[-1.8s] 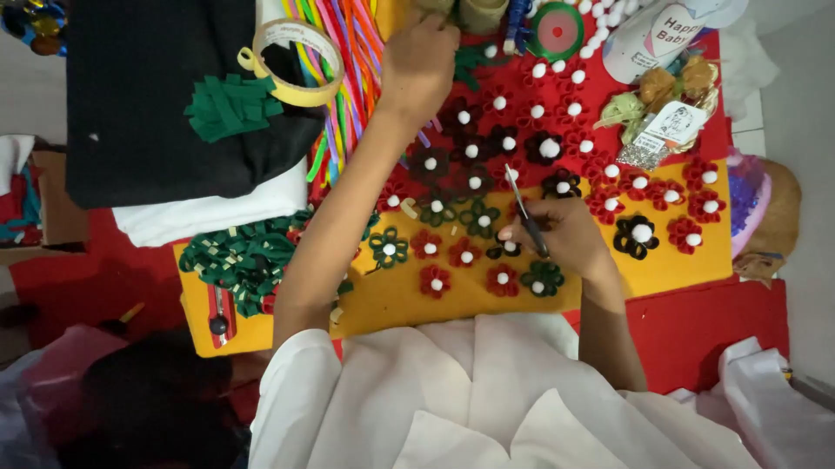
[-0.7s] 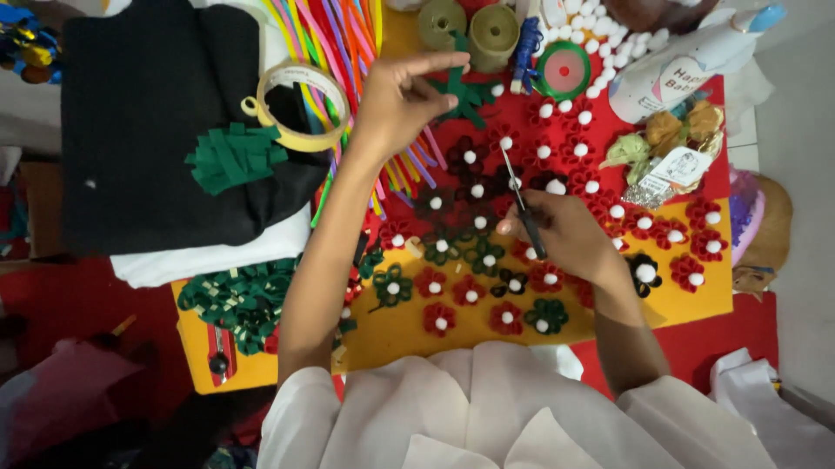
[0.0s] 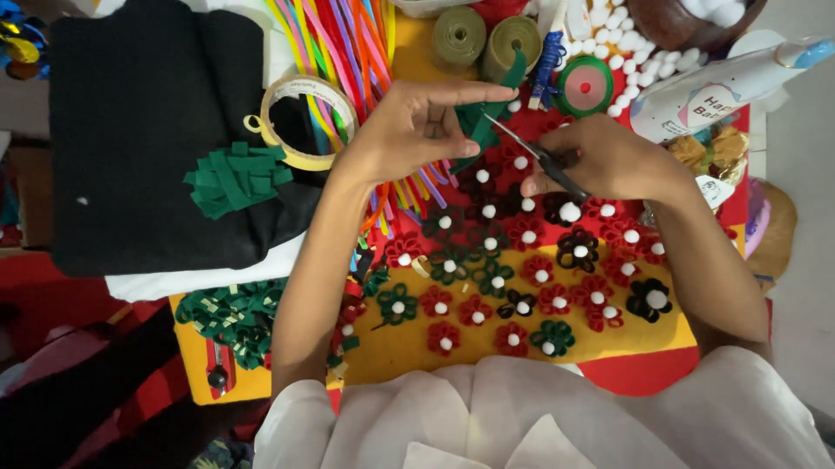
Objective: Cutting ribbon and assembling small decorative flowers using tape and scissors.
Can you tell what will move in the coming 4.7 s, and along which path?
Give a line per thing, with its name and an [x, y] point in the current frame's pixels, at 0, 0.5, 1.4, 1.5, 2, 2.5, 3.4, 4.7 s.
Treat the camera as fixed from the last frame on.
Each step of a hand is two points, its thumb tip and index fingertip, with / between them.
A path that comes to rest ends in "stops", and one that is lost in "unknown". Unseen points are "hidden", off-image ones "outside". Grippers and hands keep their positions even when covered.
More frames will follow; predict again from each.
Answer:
black-handled scissors: [540, 156] [537, 151] [560, 178] [560, 178] [566, 181] [566, 186] [558, 200] [541, 300]
green ribbon strip: [492, 112] [487, 115] [471, 98] [471, 97] [471, 96] [471, 96] [462, 97] [322, 173]
left hand: [483, 145]/[507, 98] [482, 150]/[502, 102] [466, 125]/[477, 99] [466, 127]/[475, 101] [466, 126]/[475, 99] [465, 127]/[474, 99] [458, 125]/[464, 109] [301, 175]/[306, 171]
right hand: [524, 187]/[544, 190] [519, 185]/[551, 188] [538, 207]/[576, 214] [542, 207]/[570, 214] [545, 205]/[585, 215] [545, 207]/[578, 217] [538, 224]/[565, 228] [513, 321]/[526, 323]

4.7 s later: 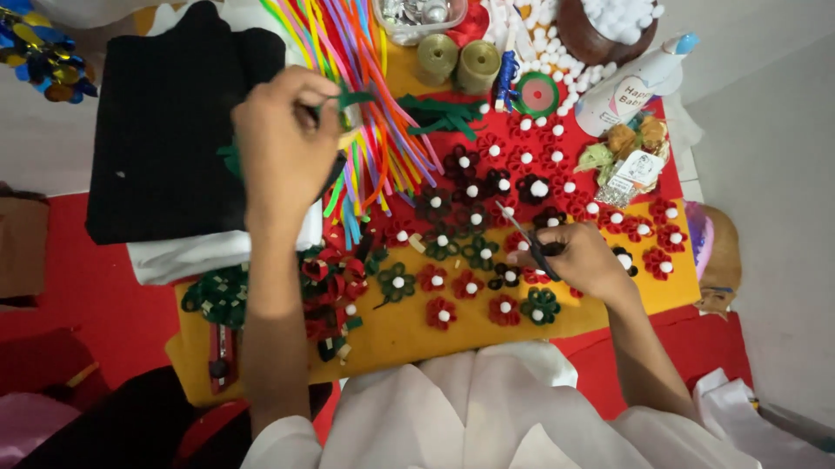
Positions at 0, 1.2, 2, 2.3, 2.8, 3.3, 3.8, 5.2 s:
black-handled scissors: [532, 244] [526, 235] [541, 232] [539, 236] [537, 228] [535, 208] [527, 189] [552, 214]
green ribbon strip: hidden hidden hidden hidden [448, 55] [470, 110] [483, 162] [249, 63]
left hand: [335, 103]/[341, 93] [373, 100]/[374, 86] [452, 78]/[451, 73] [449, 65]/[452, 79] [448, 73]/[431, 47] [470, 140]/[483, 97] [481, 179]/[505, 144] [248, 56]/[249, 50]
right hand: [510, 264]/[521, 269] [506, 258]/[519, 263] [511, 238]/[532, 263] [511, 244]/[522, 261] [512, 236]/[520, 255] [518, 229]/[521, 231] [511, 219]/[531, 214] [533, 235]/[532, 229]

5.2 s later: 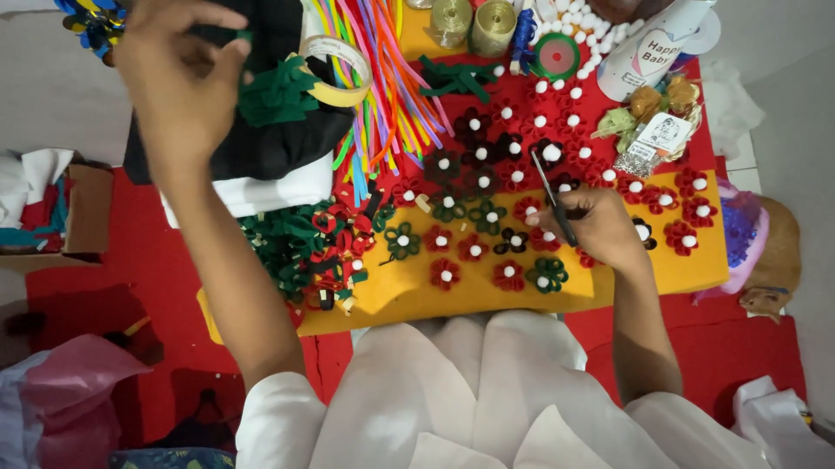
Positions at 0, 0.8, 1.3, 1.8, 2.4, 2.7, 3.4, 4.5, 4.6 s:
black-handled scissors: [552, 199] [548, 207] [530, 213] [526, 218] [531, 190] [522, 215] [548, 177] [533, 142] [533, 141]
small bunch of green ribbon pieces: hidden hidden [462, 72] [464, 53] [463, 60] [460, 65] [459, 76] [473, 126] [472, 128]
left hand: [242, 36]/[242, 29] [407, 53]/[415, 80] [461, 83]/[468, 70] [468, 52]/[467, 48] [455, 61]/[457, 55] [463, 59]/[461, 59] [461, 74]/[458, 64] [456, 116]/[461, 100] [443, 116]/[462, 101]
right hand: [532, 221]/[531, 215] [520, 220]/[553, 246] [507, 228]/[524, 243] [501, 231]/[506, 238] [512, 199]/[505, 212] [494, 224]/[512, 252] [512, 181]/[508, 169] [482, 153]/[498, 139] [487, 146]/[498, 137]

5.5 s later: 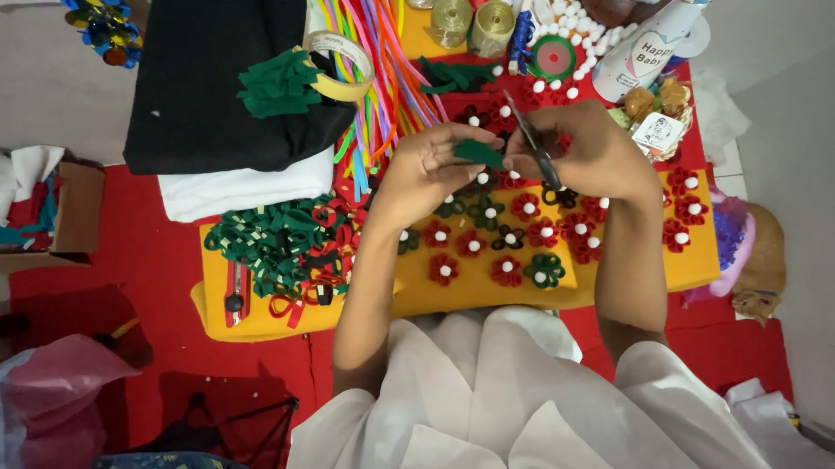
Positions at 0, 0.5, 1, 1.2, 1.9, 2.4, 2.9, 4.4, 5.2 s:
black-handled scissors: [532, 141] [544, 136] [575, 157] [584, 155] [567, 189] [559, 192] [561, 193] [547, 196] [589, 46]
small bunch of green ribbon pieces: [479, 154] [420, 116] [254, 70] hidden hidden hidden hidden hidden hidden
small bunch of green ribbon pieces: [455, 76] [455, 76] [455, 76] [455, 76] [455, 76] [455, 68] [464, 16] [466, 21] [488, 91]
left hand: [483, 170]/[493, 133] [417, 119]/[432, 109] [261, 75]/[240, 43] [276, 60]/[266, 32] [449, 75]/[454, 65] [430, 65]/[435, 62] [450, 29]/[453, 35] [459, 34]/[453, 40] [481, 105]/[486, 106]
right hand: [506, 167]/[512, 154] [508, 159]/[515, 150] [536, 168]/[540, 165] [542, 168]/[549, 164] [529, 200]/[529, 201] [525, 202]/[526, 205] [527, 203]/[530, 205] [514, 206]/[516, 202] [553, 37]/[550, 54]

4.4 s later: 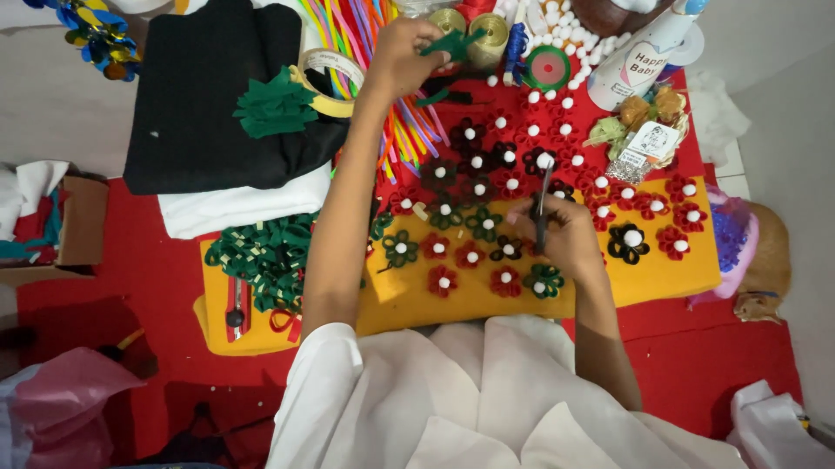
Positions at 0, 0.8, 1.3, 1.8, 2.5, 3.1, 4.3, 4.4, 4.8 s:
black-handled scissors: [541, 208] [577, 64] [504, 126] [521, 131] [519, 133] [565, 142] [548, 48] [549, 45] [553, 67]
small bunch of green ribbon pieces: [451, 46] [467, 127] [473, 150] [480, 159] [480, 157] [295, 88] hidden hidden hidden
left hand: [451, 48]/[445, 54] [472, 121]/[477, 122] [471, 126]/[488, 121] [480, 146]/[489, 120] [482, 156]/[493, 149] [264, 82]/[281, 59] [394, 21]/[388, 6] [346, 134]/[342, 116] [336, 158]/[335, 147]
right hand: [509, 219]/[511, 215] [541, 55]/[539, 73] [478, 129]/[486, 130] [489, 135]/[497, 123] [483, 138]/[489, 139] [530, 146]/[532, 141] [539, 63]/[568, 55] [540, 61]/[561, 53] [446, 225]/[409, 194]

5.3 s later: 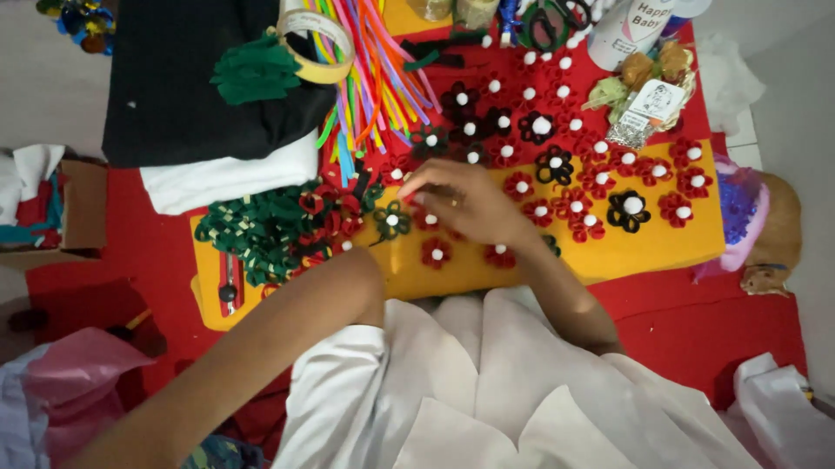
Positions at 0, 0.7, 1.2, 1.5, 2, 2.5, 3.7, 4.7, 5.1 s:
red ribbon loop: [412, 198] [395, 221] [402, 207] [405, 213] [318, 246] hidden hidden hidden hidden
left hand: [326, 248]/[332, 232] [383, 232]/[371, 192] [392, 211]/[390, 201] [400, 216]/[398, 208] [325, 242]/[323, 240] [358, 298]/[317, 272] [311, 263]/[312, 249] [300, 148]/[271, 105] [281, 100]/[264, 30]
right hand: [413, 200]/[397, 196] [400, 219]/[393, 197] [404, 212]/[400, 193] [405, 210]/[405, 200] [459, 182]/[453, 172] [494, 184]/[488, 180] [532, 188]/[526, 184] [355, 68]/[338, 51] [352, 61]/[345, 53]

